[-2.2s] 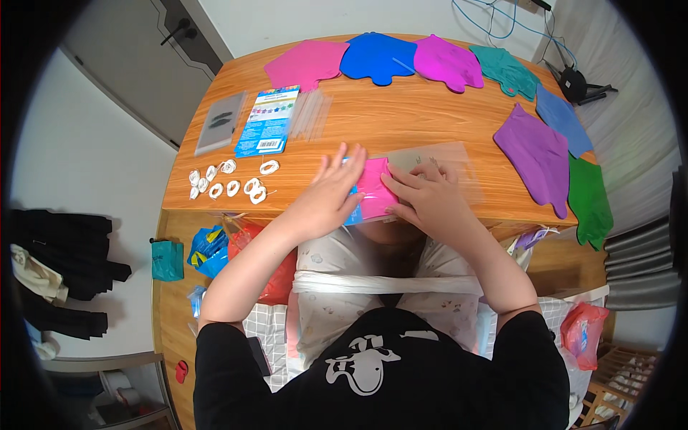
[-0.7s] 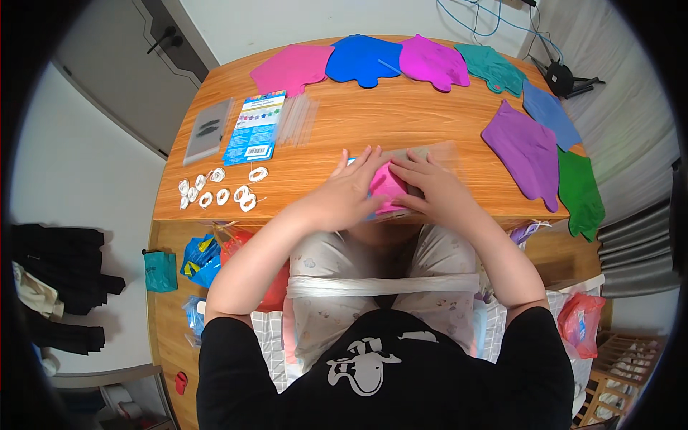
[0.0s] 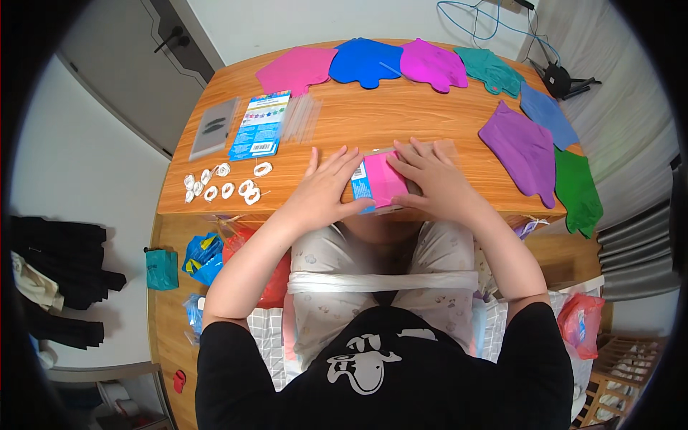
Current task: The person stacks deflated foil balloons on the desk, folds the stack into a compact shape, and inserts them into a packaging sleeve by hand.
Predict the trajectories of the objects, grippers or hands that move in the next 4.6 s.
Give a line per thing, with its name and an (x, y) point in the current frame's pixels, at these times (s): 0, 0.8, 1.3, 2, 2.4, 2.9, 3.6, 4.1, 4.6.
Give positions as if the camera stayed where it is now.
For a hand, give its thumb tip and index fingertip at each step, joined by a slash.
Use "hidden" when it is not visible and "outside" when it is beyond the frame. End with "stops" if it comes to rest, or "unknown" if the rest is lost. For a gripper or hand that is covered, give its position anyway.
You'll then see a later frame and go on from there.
clear packaging sleeve with card and folded pink balloon: (396, 178) (404, 180) (406, 178) (414, 172) (416, 172) (417, 172) (418, 173) (419, 172) (418, 179)
left hand: (367, 204)/(361, 156) (390, 202)/(378, 155) (391, 201)/(385, 150) unknown
right hand: (399, 200)/(393, 155) (405, 190)/(399, 157) (405, 192)/(395, 161) (409, 218)/(393, 191) (411, 215)/(400, 197) (413, 214)/(402, 201) (418, 213)/(409, 204) (419, 215)/(413, 209) (421, 194)/(413, 166)

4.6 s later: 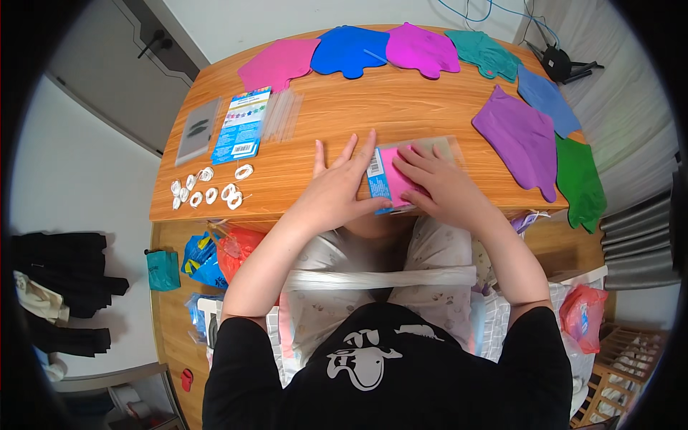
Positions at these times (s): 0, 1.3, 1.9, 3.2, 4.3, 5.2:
clear packaging sleeve with card and folded pink balloon: (406, 174) (371, 230) (366, 226) (346, 173) (361, 180) (373, 180)
clear plastic straw: (375, 56) (375, 56) (375, 56) (384, 56) (421, 226) hidden
left hand: (387, 204)/(372, 133) (322, 241)/(340, 237) (314, 234)/(331, 225) (328, 221)/(323, 195) (369, 216)/(370, 203) (408, 222)/(403, 208)
right hand: (410, 190)/(401, 160) (422, 193)/(414, 176) (417, 196)/(409, 184) (388, 68)/(392, 65) (445, 241)/(437, 238) (432, 221)/(429, 209)

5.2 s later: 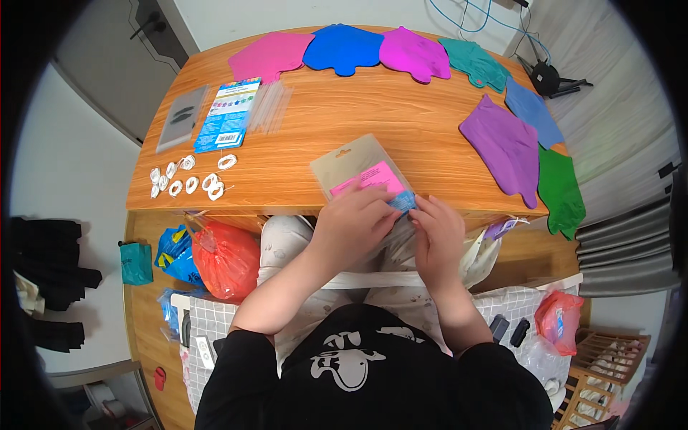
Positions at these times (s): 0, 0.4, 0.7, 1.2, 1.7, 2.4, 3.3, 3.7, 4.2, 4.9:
clear packaging sleeve with card and folded pink balloon: (360, 177) (373, 184) (372, 182) (373, 181) (373, 180) (374, 183) (391, 179) (391, 175) (373, 182) (368, 185)
left hand: (393, 221)/(388, 206) (396, 225)/(381, 160) (391, 226)/(377, 168) (388, 227)/(387, 174) (387, 226)/(392, 176) (380, 229)/(388, 178) (397, 225)/(400, 183) (390, 219)/(400, 176) (375, 227)/(391, 173) (344, 225)/(364, 244)
right hand: (417, 221)/(415, 209) (421, 227)/(417, 218) (419, 237)/(415, 217) (416, 223)/(412, 207) (414, 217)/(412, 201) (410, 216)/(405, 202) (435, 198)/(423, 190) (432, 194)/(421, 185) (414, 206)/(408, 194) (361, 249)/(353, 239)

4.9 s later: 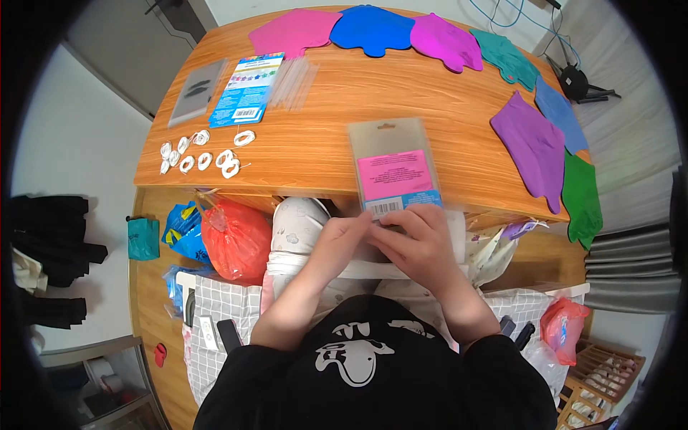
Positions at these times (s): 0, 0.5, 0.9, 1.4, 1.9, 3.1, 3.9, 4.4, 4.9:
clear packaging sleeve with card and folded pink balloon: (393, 172) (394, 176) (387, 168) (376, 167) (379, 174) (387, 167) stops
left hand: (364, 212)/(384, 233) (371, 211)/(388, 230) (363, 207)/(384, 228) (353, 211)/(371, 229) (359, 220)/(370, 241) (284, 199)/(302, 230) (168, 399)/(150, 366) (176, 381)/(160, 354) (170, 391)/(138, 370)
right hand: (381, 239)/(375, 228) (399, 256)/(400, 251) (393, 239)/(390, 230) (382, 245)/(377, 237) (374, 250)/(376, 246) unknown

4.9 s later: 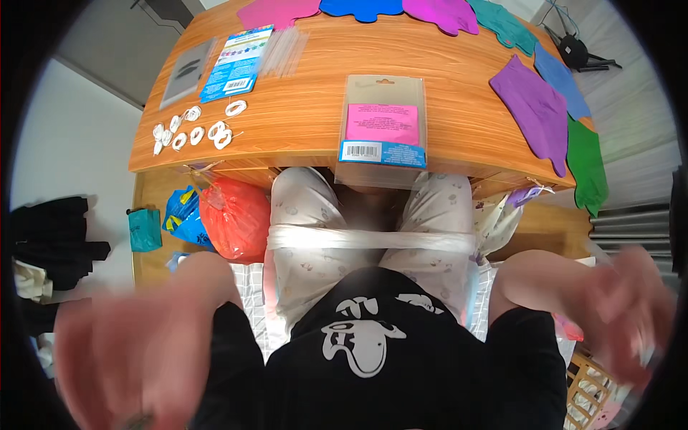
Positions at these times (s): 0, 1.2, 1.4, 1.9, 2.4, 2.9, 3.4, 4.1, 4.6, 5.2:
clear packaging sleeve with card and folded pink balloon: (383, 125) (380, 136) (382, 138) (383, 138) (385, 137) (384, 139) (407, 134) (413, 141) (451, 171) (536, 247)
left hand: (151, 356)/(115, 328) (348, 184)/(351, 167) (350, 187)/(353, 171) (343, 184)/(345, 172) (339, 181)/(331, 156) (349, 171)/(357, 162) (371, 201)/(385, 182) (196, 223)/(194, 219) (215, 202)/(215, 206) (213, 200)/(208, 200)

